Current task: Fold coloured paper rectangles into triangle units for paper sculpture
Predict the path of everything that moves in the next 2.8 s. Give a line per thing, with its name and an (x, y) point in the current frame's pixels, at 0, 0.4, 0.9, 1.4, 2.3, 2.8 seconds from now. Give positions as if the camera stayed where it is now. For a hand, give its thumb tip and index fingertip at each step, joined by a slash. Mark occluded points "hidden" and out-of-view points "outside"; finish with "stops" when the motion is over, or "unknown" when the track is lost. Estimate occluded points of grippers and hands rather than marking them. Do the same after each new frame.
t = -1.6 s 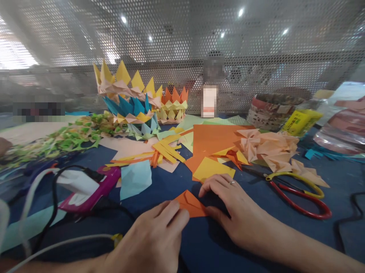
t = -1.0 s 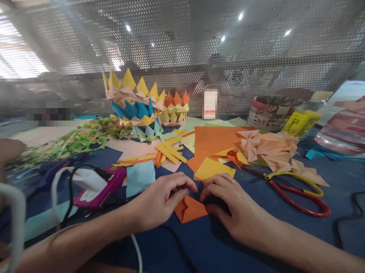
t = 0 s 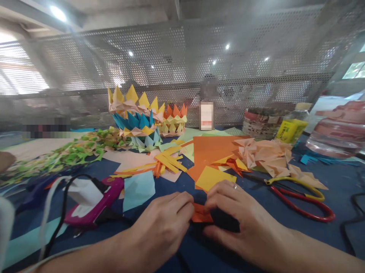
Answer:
left hand: (189, 211)/(198, 219) (196, 220)/(197, 231) (192, 210)/(191, 221) (191, 208)/(188, 219) (190, 220)/(202, 217) (186, 216)/(194, 219)
right hand: (207, 223)/(207, 217) (207, 218)/(215, 230) (209, 215)/(216, 224) (210, 213)/(218, 222) (212, 212)/(209, 214) (210, 210)/(208, 213)

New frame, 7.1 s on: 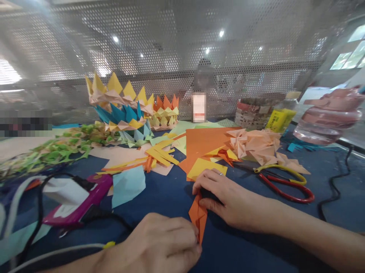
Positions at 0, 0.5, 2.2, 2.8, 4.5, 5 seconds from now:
small orange folded paper: (198, 216) (190, 202) (192, 173) (191, 166) (188, 167) (186, 174)
right hand: (202, 199)/(197, 198) (205, 182)/(207, 190) (192, 164)/(190, 154) (193, 165)/(191, 157) (193, 169)/(190, 173) (193, 170)/(193, 175)

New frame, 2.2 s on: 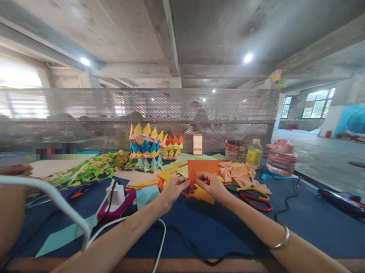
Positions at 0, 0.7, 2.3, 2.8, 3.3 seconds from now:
left hand: (194, 179)/(195, 178) (193, 180)/(194, 177) (188, 174)/(190, 173) unknown
right hand: (192, 180)/(191, 175) (192, 181)/(191, 177) (193, 180)/(191, 183) (193, 182)/(193, 185) (192, 179)/(195, 174)

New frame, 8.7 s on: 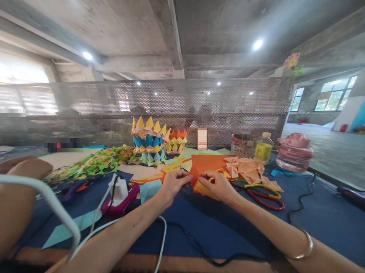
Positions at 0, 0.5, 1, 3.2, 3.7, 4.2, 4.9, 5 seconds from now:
small orange folded paper: (196, 178) (195, 179) (190, 180) hidden (194, 185) stops
yellow paper square: (205, 189) (205, 189) (205, 189) (199, 185) (190, 175) stops

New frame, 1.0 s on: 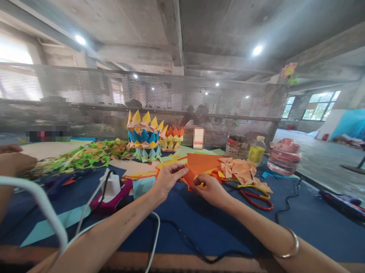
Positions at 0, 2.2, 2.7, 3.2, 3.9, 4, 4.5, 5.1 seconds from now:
small orange folded paper: (189, 178) hidden (193, 185) stops
yellow paper square: (201, 186) (196, 184) (188, 173) (191, 172) (189, 171) (190, 172) (191, 174) (192, 174)

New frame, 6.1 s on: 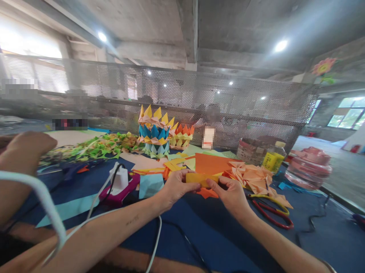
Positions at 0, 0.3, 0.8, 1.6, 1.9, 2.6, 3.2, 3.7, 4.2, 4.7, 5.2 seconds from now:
yellow paper square: (202, 180) (202, 179) (203, 181) (200, 177) (197, 174) (203, 182) (203, 182) (206, 180) (211, 176) (205, 183) (208, 181)
left hand: (206, 185)/(200, 177) (206, 186)/(198, 175) (206, 188)/(199, 177) (197, 171)/(198, 171) (195, 169)/(196, 168) (206, 187)/(199, 180) (205, 191)/(198, 177) (198, 175)/(198, 174) (194, 172)/(195, 169) (199, 187)/(199, 184) (197, 184)/(196, 180)
right hand: (207, 179)/(211, 190) (203, 182)/(205, 187) (201, 187)/(201, 186) (205, 184)/(207, 187) (208, 179)/(207, 175) unknown

